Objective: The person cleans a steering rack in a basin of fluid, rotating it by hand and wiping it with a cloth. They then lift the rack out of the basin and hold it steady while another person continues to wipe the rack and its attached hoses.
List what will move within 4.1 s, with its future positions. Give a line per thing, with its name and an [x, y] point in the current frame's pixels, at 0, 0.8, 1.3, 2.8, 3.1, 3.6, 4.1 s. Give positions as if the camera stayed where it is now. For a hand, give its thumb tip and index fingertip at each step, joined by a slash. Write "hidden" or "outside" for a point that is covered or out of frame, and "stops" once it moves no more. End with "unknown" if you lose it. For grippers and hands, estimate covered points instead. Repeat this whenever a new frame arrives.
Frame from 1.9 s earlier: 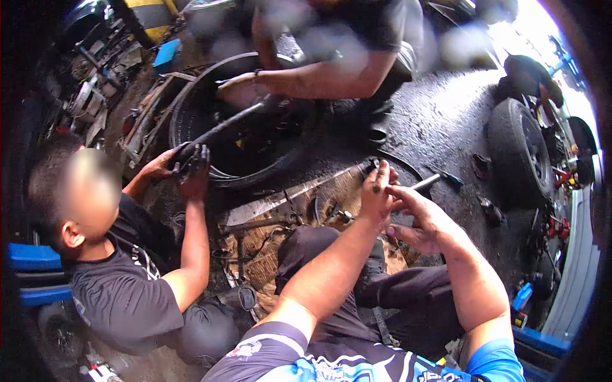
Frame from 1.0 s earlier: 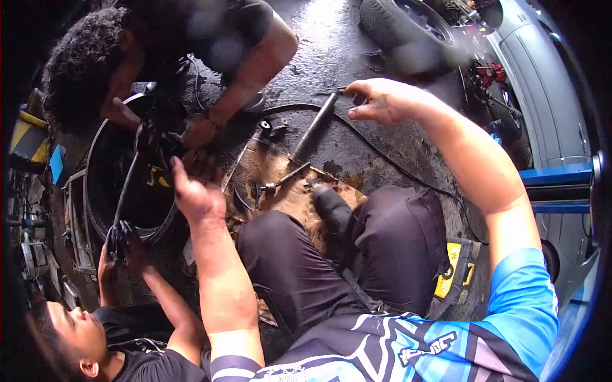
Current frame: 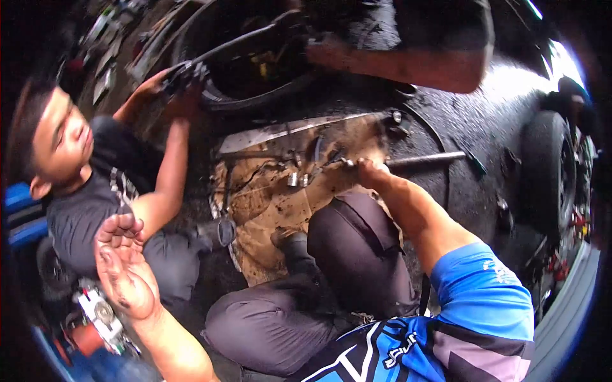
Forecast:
left hand: [101, 251]/[113, 214] outside outside outside/[220, 379] [235, 361]/[209, 332] [256, 283]/[235, 248] [253, 279]/[226, 240]
right hand: [359, 170]/[362, 164] [358, 170]/[360, 161] [335, 128]/[337, 120] [359, 171]/[359, 166] stops

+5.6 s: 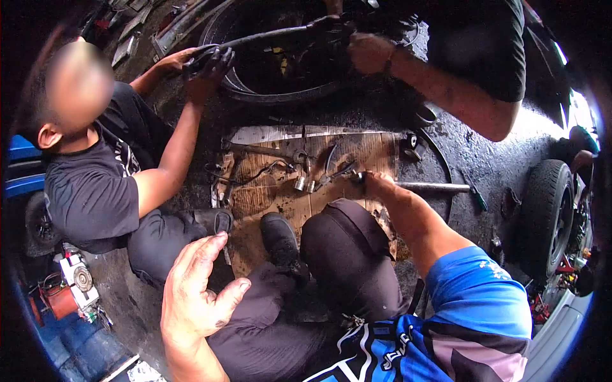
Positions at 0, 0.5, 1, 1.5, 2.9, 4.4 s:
left hand: [246, 284]/[221, 237] [246, 284]/[222, 236] [246, 282]/[222, 236] [242, 285]/[224, 238] [245, 276]/[221, 230] [219, 233]/[203, 197]

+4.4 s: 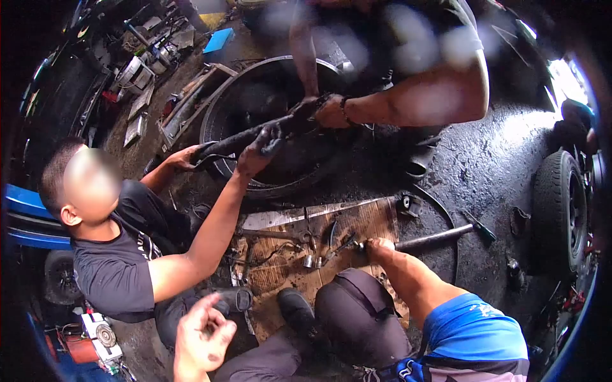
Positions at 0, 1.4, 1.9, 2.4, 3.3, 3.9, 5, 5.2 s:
left hand: [232, 318]/[218, 292] [231, 294]/[214, 271] [212, 202]/[209, 202] [208, 204]/[201, 202] [208, 201]/[202, 199] [228, 261]/[216, 232] [245, 341]/[225, 313] [245, 342]/[226, 314]

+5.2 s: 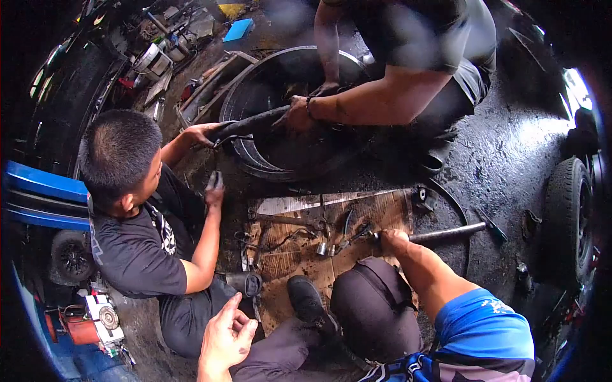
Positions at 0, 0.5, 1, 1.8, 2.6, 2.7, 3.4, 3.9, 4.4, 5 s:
left hand: [255, 322]/[238, 292] [255, 322]/[238, 293] [254, 321]/[238, 292] [253, 322]/[236, 292] [255, 322]/[238, 292] [255, 322]/[238, 292] [251, 327]/[237, 298] [248, 330]/[232, 299] [255, 320]/[238, 295] [260, 321]/[248, 309]

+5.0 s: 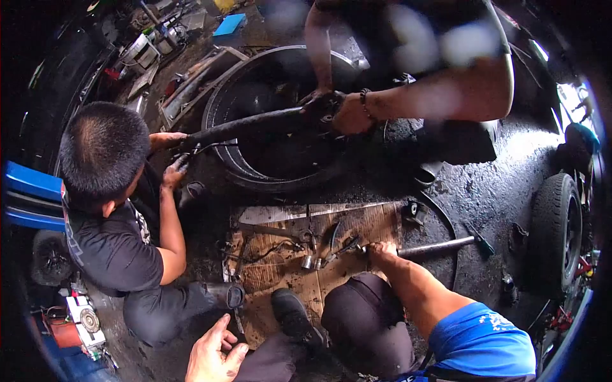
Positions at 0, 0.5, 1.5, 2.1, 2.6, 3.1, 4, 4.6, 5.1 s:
left hand: [248, 348]/[235, 335] [265, 252]/[241, 221] [276, 225]/[268, 215] [332, 200]/[314, 171] [264, 323]/[254, 309] [263, 328]/[253, 318] stops

